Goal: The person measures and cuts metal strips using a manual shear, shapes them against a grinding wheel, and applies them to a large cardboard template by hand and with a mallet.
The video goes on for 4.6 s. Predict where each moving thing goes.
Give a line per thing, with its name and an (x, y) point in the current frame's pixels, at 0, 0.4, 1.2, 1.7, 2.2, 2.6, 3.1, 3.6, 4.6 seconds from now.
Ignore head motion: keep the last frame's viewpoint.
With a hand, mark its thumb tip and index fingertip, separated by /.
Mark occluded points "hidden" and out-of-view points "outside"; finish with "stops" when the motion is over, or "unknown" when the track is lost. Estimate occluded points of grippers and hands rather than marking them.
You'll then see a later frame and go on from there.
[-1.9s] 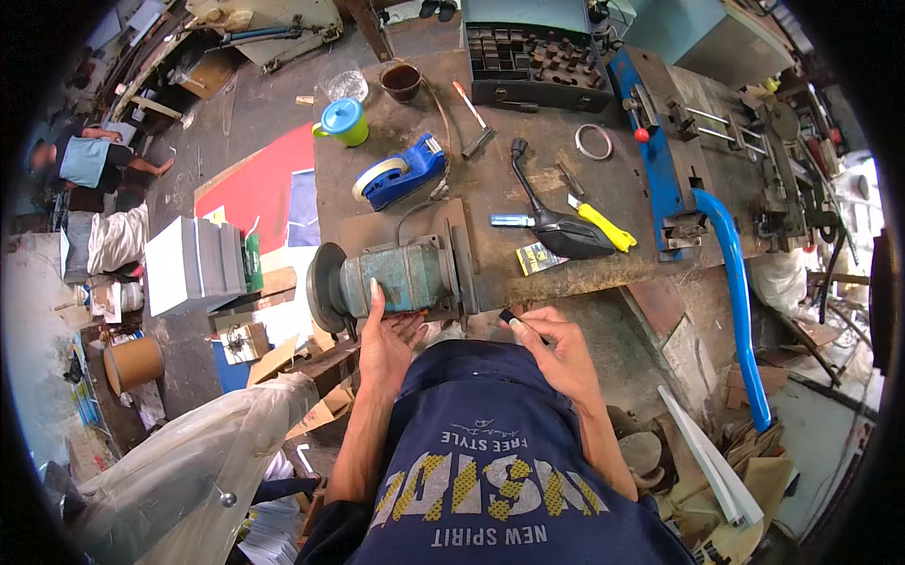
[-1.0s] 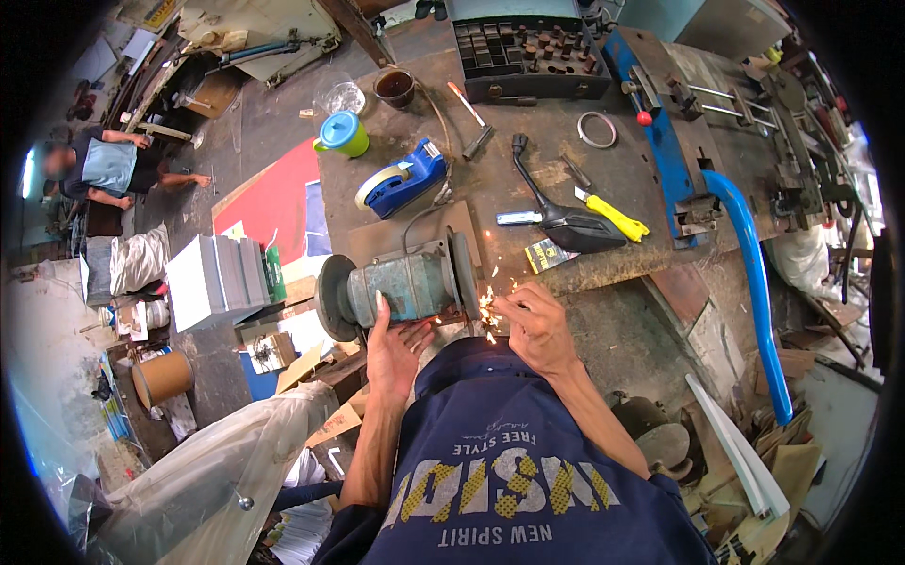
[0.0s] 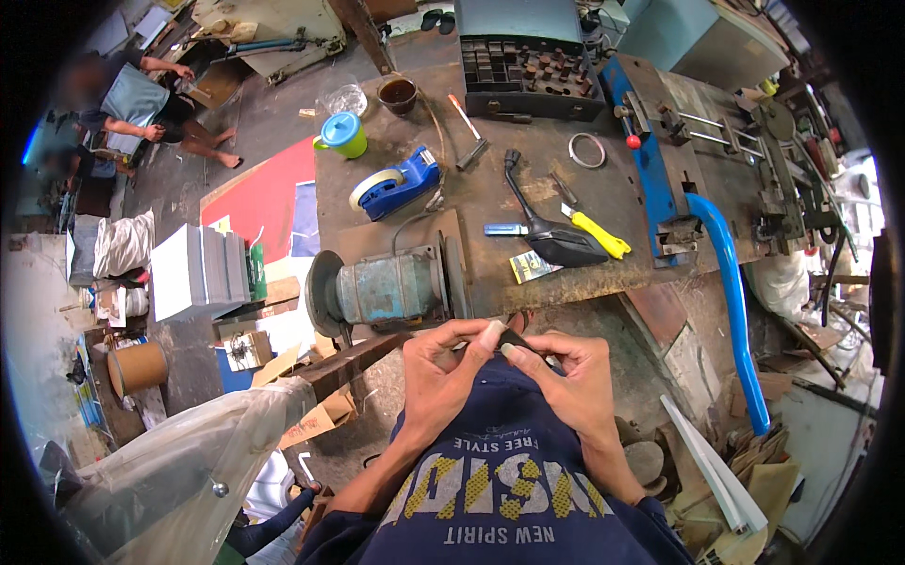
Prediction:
small notched dark steel strip: (512, 338) (499, 342) (479, 316) (473, 307) (471, 309) (474, 310) (486, 315) (468, 319) (552, 336)
left hand: (494, 336)/(497, 326) (466, 353)/(463, 344) (373, 321)/(408, 320) (370, 304)/(402, 312) (371, 305)/(402, 314) (371, 306)/(404, 315) (371, 307)/(403, 315) (374, 307)/(404, 312) (505, 431)/(508, 426)
right hand: (514, 355)/(510, 343) (512, 353)/(514, 339) (503, 327)/(493, 316) (495, 324)/(484, 306) (493, 326)/(483, 306) (491, 331)/(482, 309) (499, 331)/(497, 317) (473, 337)/(474, 316) (564, 350)/(562, 337)

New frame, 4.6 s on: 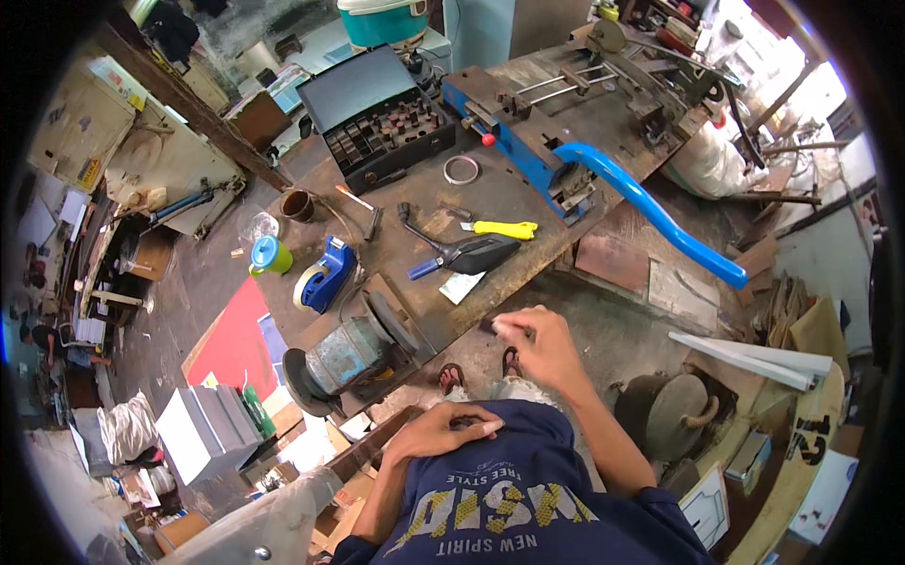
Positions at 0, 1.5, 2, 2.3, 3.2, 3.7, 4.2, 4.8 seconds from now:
glass cup of coffee: (297, 206) (301, 203) (331, 151) (503, 165) outside hidden outside outside
left hand: (494, 424)/(500, 421) (240, 482)/(291, 413) (204, 438)/(229, 396) (235, 410)/(237, 358) (599, 448)/(600, 436) (565, 416)/(558, 410) (554, 386)/(546, 381) (627, 390)/(619, 384)
right hand: (504, 331)/(498, 322) (297, 222)/(309, 184) (320, 181)/(345, 136) (473, 205)/(524, 148) outside unknown

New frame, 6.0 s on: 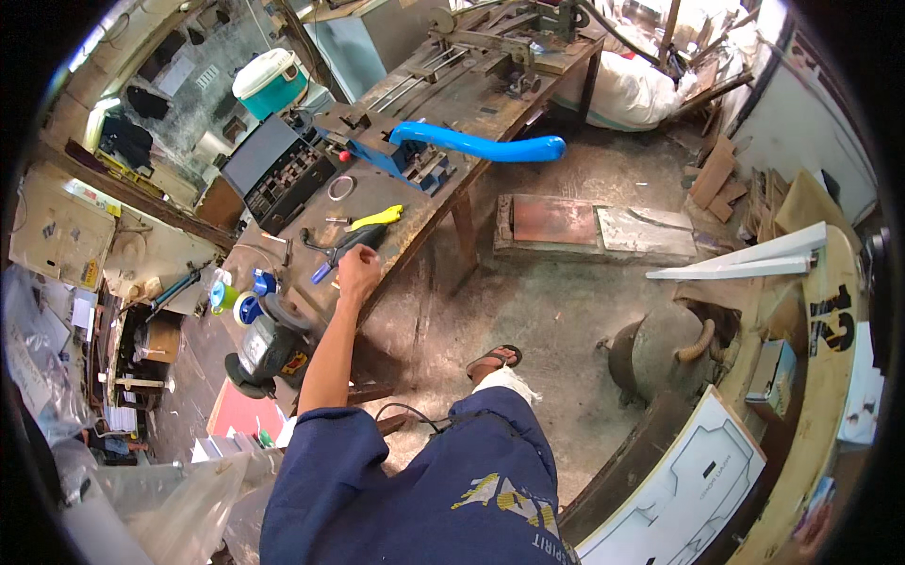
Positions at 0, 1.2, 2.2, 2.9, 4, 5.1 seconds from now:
small notched dark steel strip: hidden (553, 530) (550, 564) (549, 564) (549, 564) (541, 564)
left hand: (380, 257)/(375, 255) (560, 512)/(570, 507) (557, 559)/(567, 547) (555, 561)/(565, 549) (555, 560)/(565, 549) (551, 558)/(551, 552)
right hand: (808, 514)/(819, 505) (547, 544)/(545, 537) outside stops

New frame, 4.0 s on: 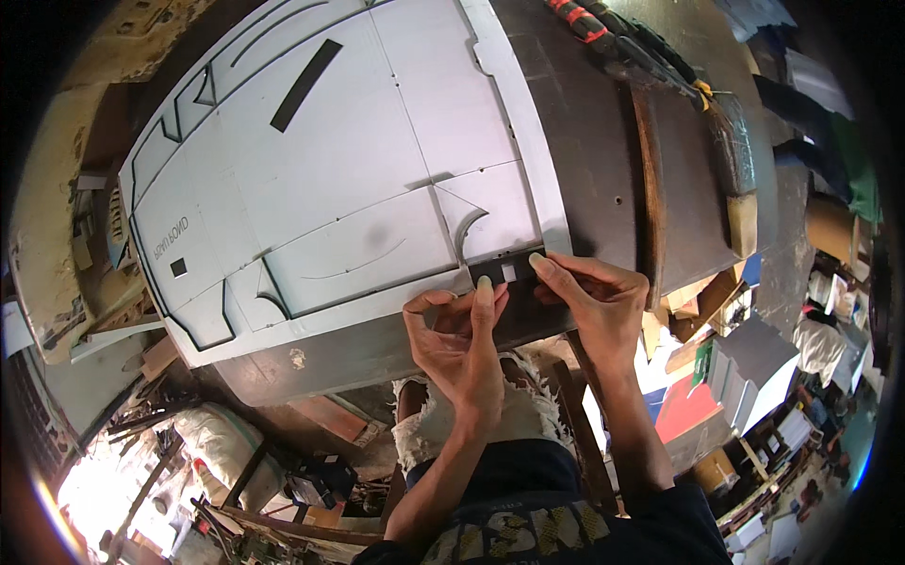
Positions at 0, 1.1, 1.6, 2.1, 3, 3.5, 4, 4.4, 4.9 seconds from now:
small notched dark steel strip: (505, 266) (508, 342) (491, 385) (525, 338) (501, 247) (498, 249) (504, 249) (501, 248) hidden
cream block mallet with black taped grip: (735, 181) (735, 181) (735, 181) (735, 181) (735, 181) (735, 181) (698, 267) (716, 200) (572, 280)
left hand: (483, 290)/(451, 293) (478, 356)/(474, 345) (458, 404)/(461, 389) (507, 380)/(504, 360) (462, 271)/(484, 252) (468, 264)/(484, 257) (460, 267)/(481, 260) (461, 268)/(483, 260) (456, 270)/(474, 267)
right hand: (544, 267)/(547, 253) (548, 326)/(543, 318) (519, 359)/(516, 352) (525, 380)/(527, 339) (553, 269)/(530, 244) (737, 172)/(769, 157) (729, 268)/(736, 216) (693, 228)/(745, 212) (556, 365)/(629, 286)

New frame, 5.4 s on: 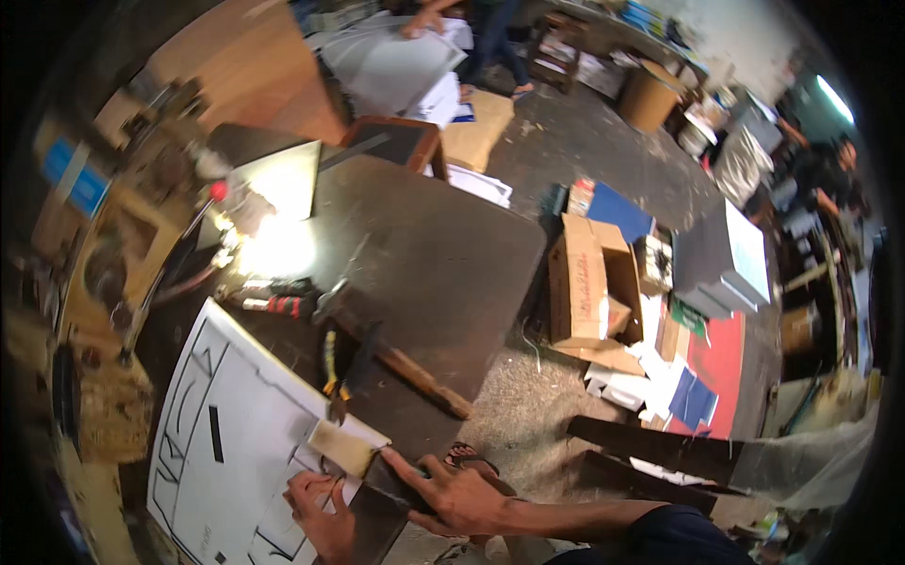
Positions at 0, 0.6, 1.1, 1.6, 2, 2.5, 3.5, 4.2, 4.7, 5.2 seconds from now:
cream block mallet with black taped grip: (368, 466) (343, 471) (379, 462) (415, 468) (413, 469) (377, 470) (382, 474) (415, 430) (285, 530) (334, 464)
left hand: (337, 483)/(328, 478) (317, 484)/(301, 469) (346, 498)/(283, 467) (356, 526)/(318, 514) (347, 520)/(322, 515) (347, 517)/(321, 514) (347, 522)/(319, 517) (349, 517)/(324, 512) (350, 514)/(323, 509) (354, 519)/(330, 515)
right hand: (412, 515)/(396, 451) (381, 519)/(378, 458) (409, 508)/(420, 449) (418, 526)/(427, 466) (411, 528)/(409, 485) (415, 513)/(418, 469) (411, 527)/(424, 477) (411, 415)/(424, 375) (280, 528)/(278, 495) (313, 458)/(314, 423)

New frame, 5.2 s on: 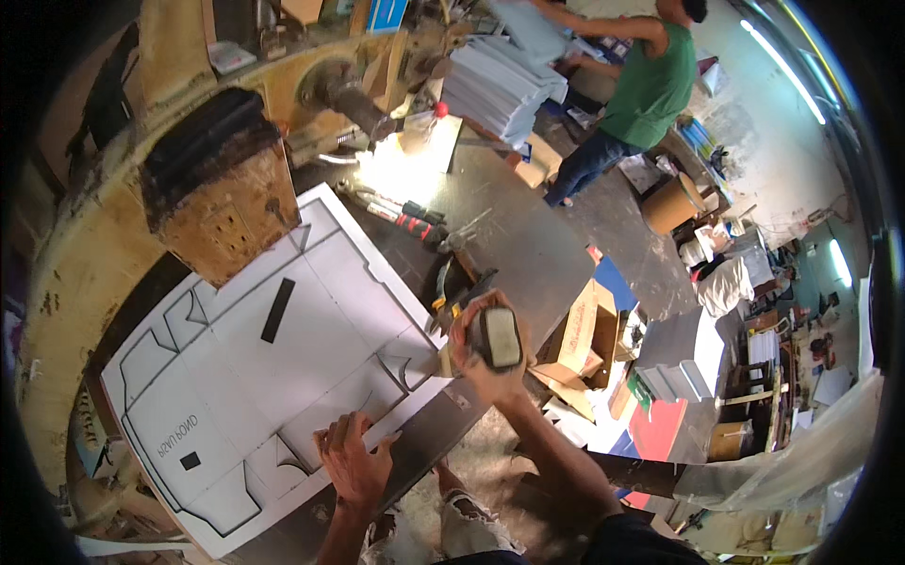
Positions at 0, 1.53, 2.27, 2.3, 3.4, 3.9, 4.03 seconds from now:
cream block mallet with black taped grip: (488, 340) (454, 241) (494, 277) stops
left hand: (389, 438)/(371, 428) (457, 375)/(445, 353) (469, 427)/(448, 470) (468, 431)/(449, 473) (466, 393)/(415, 410) (467, 389)/(431, 396) (473, 381)/(439, 386)
right hand: (460, 335)/(482, 304) (499, 249)/(490, 225) (508, 245)/(498, 224) (509, 244)/(498, 224) (484, 288)/(465, 264) (498, 271)/(481, 261) (498, 263)/(481, 255)

